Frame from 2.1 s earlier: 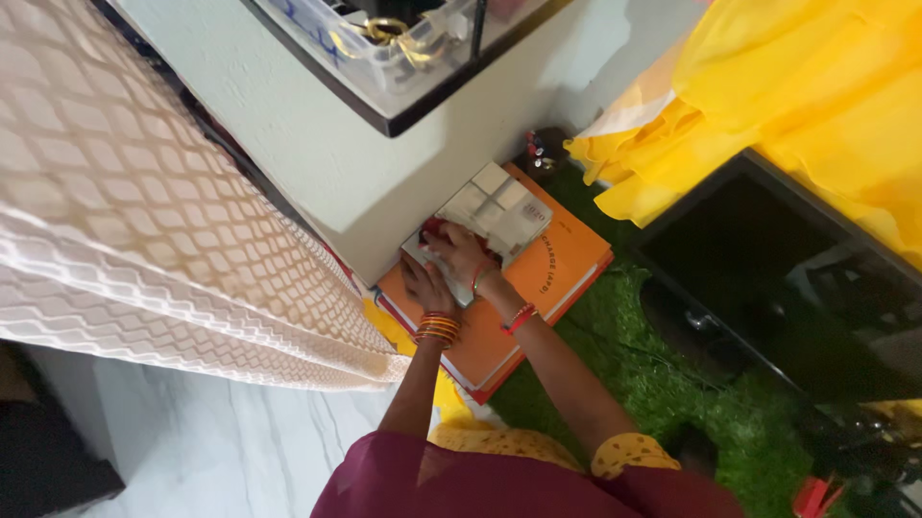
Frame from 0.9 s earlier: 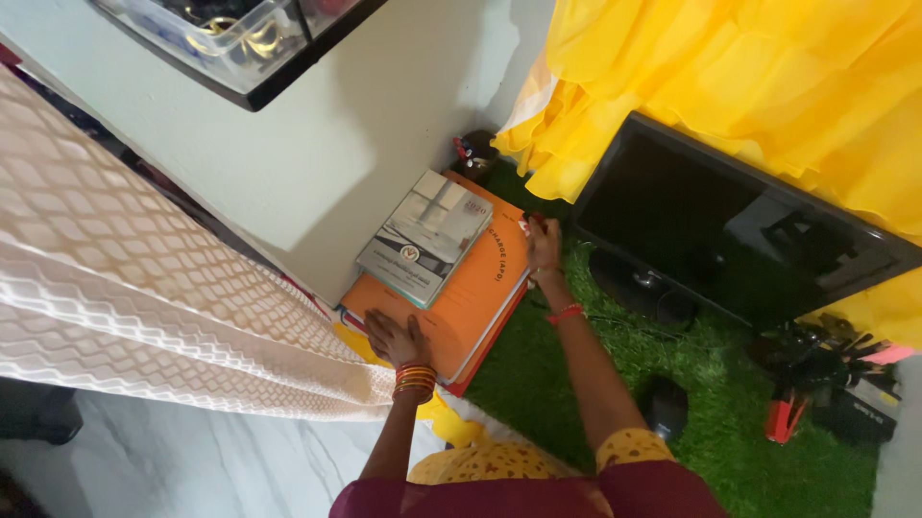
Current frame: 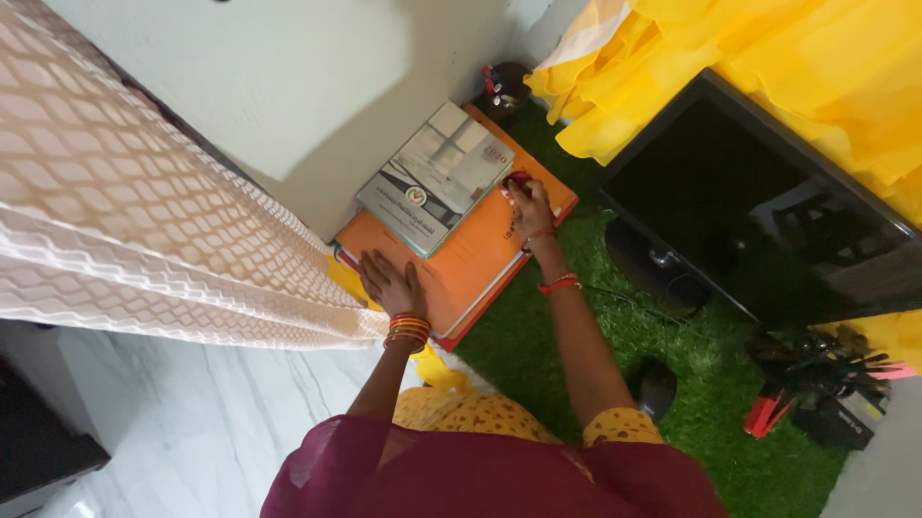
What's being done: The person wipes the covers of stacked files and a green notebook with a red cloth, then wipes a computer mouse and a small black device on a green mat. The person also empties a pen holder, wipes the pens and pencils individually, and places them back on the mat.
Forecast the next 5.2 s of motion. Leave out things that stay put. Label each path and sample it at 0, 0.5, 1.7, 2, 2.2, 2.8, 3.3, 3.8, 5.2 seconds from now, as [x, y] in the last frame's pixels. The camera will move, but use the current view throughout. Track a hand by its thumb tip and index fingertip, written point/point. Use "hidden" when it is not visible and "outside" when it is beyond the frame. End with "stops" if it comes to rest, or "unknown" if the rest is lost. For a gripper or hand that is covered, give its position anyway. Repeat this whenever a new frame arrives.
red cloth: [517, 183] [493, 204] [431, 262] [414, 259] [406, 250] [381, 231] [369, 231] [395, 260] [489, 305]
left hand: [411, 262]/[373, 249] [409, 261]/[374, 247] [389, 267]/[374, 245] [382, 269]/[372, 246] [379, 270]/[371, 247] [370, 268]/[365, 249] [361, 260]/[352, 243] [391, 281]/[389, 260] [477, 327]/[478, 316]
right hand: [513, 182]/[519, 182] [495, 222]/[485, 204] [429, 285]/[421, 261] [411, 287]/[402, 263] [398, 276]/[391, 251] [372, 264]/[367, 234] [364, 253]/[360, 242] [399, 283]/[390, 269] [516, 324]/[499, 304]

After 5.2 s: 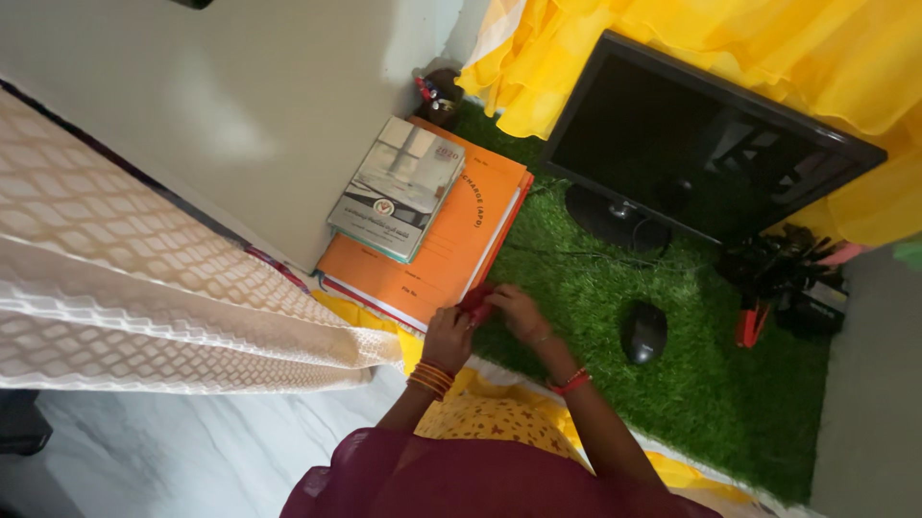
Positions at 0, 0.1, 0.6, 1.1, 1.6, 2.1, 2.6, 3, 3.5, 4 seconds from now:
red cloth: [477, 302] [483, 298] [508, 300] [506, 301] [497, 293] [496, 295] [535, 252] [573, 184] [576, 187] [615, 208]
left hand: [472, 326]/[469, 316] [477, 324]/[475, 314] [481, 319]/[486, 309] [477, 322]/[483, 298] [476, 311]/[476, 293] [485, 322]/[484, 307] [515, 267]/[525, 248] [551, 204]/[563, 183] [557, 198]/[570, 180] [593, 231]/[611, 204]
right hand: [508, 313]/[487, 299] [515, 311]/[496, 297] [539, 321]/[540, 293] [605, 339]/[638, 325] [604, 348]/[643, 336] [503, 306]/[493, 291] [557, 260]/[550, 243] [594, 207]/[585, 171] [581, 202]/[581, 173] [624, 225]/[627, 195]

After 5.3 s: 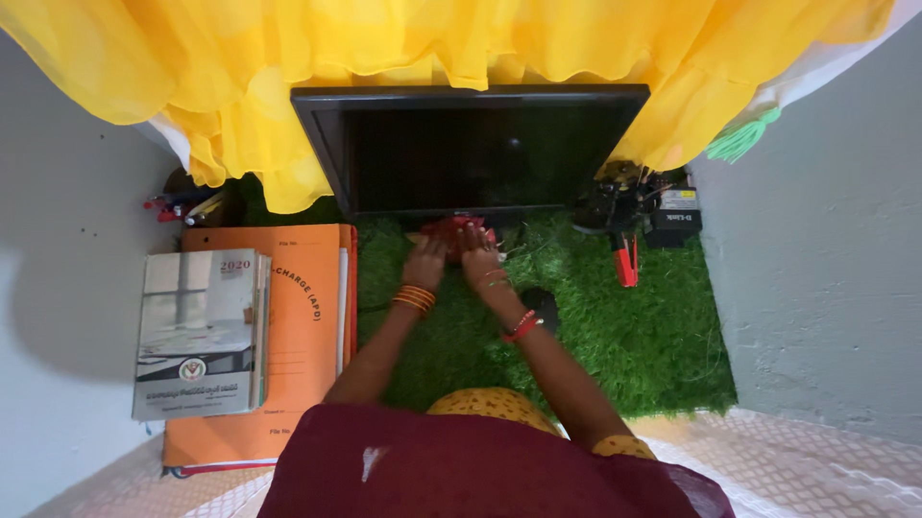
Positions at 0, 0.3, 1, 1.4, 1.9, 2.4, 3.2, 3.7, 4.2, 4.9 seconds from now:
red cloth: [452, 235] [432, 233] [467, 252] [549, 321] [551, 328] [550, 347] [557, 361] [551, 370] [544, 378] [556, 382]
black computer mouse: [539, 309] [539, 309] [539, 309] [539, 309] [552, 350] [551, 360] [557, 346] [558, 338] [557, 329] [597, 306]
left hand: [442, 253]/[446, 239] [416, 244]/[421, 234] [455, 267]/[462, 260] [529, 335]/[547, 316] [539, 366]/[549, 321] [538, 375]/[548, 331] [535, 383]/[545, 367] [532, 394]/[546, 373] [528, 389]/[540, 376] [525, 391]/[541, 376]
right hand: [466, 252]/[458, 222] [440, 248]/[436, 219] [494, 262]/[484, 255] [570, 333]/[556, 309] [555, 377]/[555, 318] [550, 382]/[555, 328] [562, 384]/[560, 356] [560, 392]/[558, 364] [548, 341]/[575, 321] [579, 317]/[613, 288]

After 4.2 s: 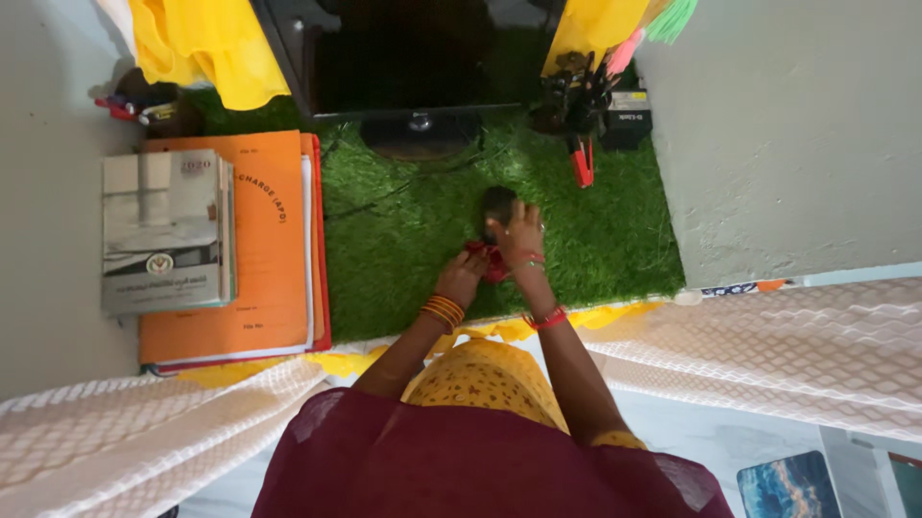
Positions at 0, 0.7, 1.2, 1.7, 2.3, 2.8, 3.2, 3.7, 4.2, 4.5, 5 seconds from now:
red cloth: [490, 262] [499, 263] [505, 257] [506, 250] [508, 252] [510, 257] [498, 252] [620, 192] [655, 94] [653, 81] [652, 65]
black computer mouse: [498, 211] [535, 187] [540, 171] [546, 176] stops
left hand: [475, 274]/[486, 260] [472, 275]/[486, 259] [471, 278]/[488, 254] [478, 268]/[488, 248] [477, 271]/[489, 252] [477, 273]/[488, 255] [482, 269]/[489, 256] [509, 268]/[497, 230] [509, 261]/[496, 224] [511, 254]/[498, 219] [511, 251]/[500, 217]
right hand: [490, 223]/[514, 202] [520, 200]/[550, 167] [528, 174]/[551, 143] [512, 122]/[515, 101] [544, 168]/[559, 141] [528, 187]/[553, 156] [501, 277]/[499, 244] [621, 203]/[628, 189] [631, 116]/[629, 80] [633, 112]/[628, 80] [619, 99]/[621, 73]

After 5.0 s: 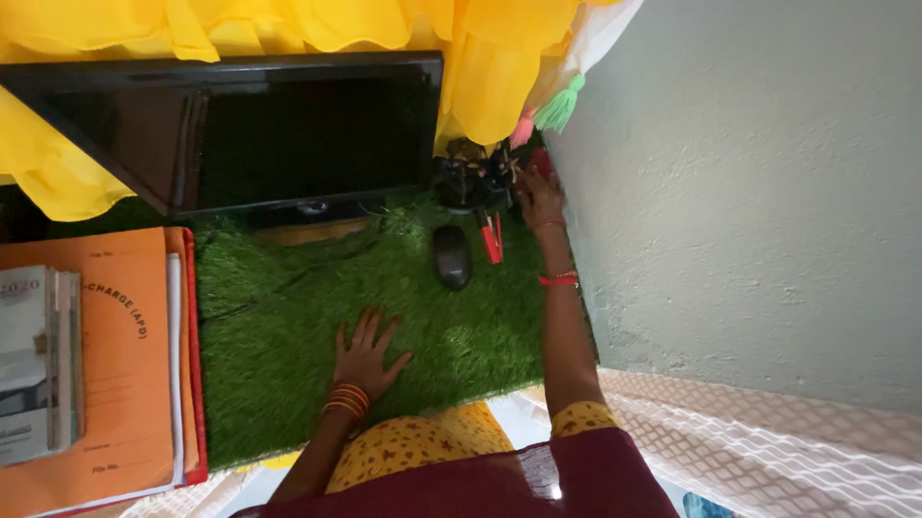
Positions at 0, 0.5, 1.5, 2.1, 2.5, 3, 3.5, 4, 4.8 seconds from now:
red cloth: [540, 165] [543, 170] [531, 276] stops
small black D-Link device: [530, 188] [530, 188] [530, 188] [530, 188] [537, 176] [556, 188] [541, 158] [531, 148] [534, 142]
right hand: [516, 189]/[515, 166] [512, 211]/[522, 176] [545, 219]/[538, 222] [542, 199]/[536, 206] [555, 189]/[562, 185] [576, 183]/[583, 186] [564, 140]/[569, 139] [543, 113]/[549, 108] [539, 112]/[543, 98]

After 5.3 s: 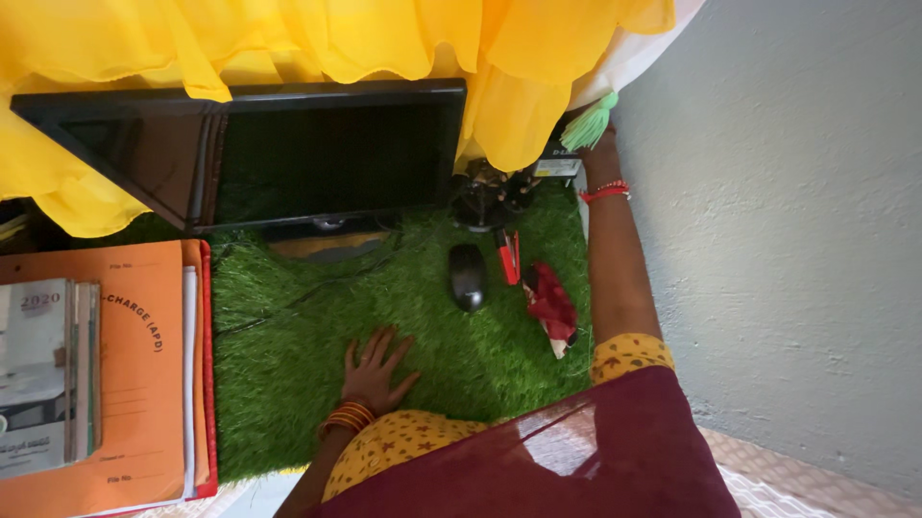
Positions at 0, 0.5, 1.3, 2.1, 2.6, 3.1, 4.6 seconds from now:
red stapler: [509, 259] [509, 259] [509, 259] [509, 259] [509, 259] [509, 255] [531, 284]
right hand: [563, 131]/[568, 112] [563, 134]/[568, 112] [567, 144]/[569, 116] [553, 158]/[537, 146] [564, 182]/[574, 172] [506, 253]/[517, 244] [495, 216]/[512, 183]

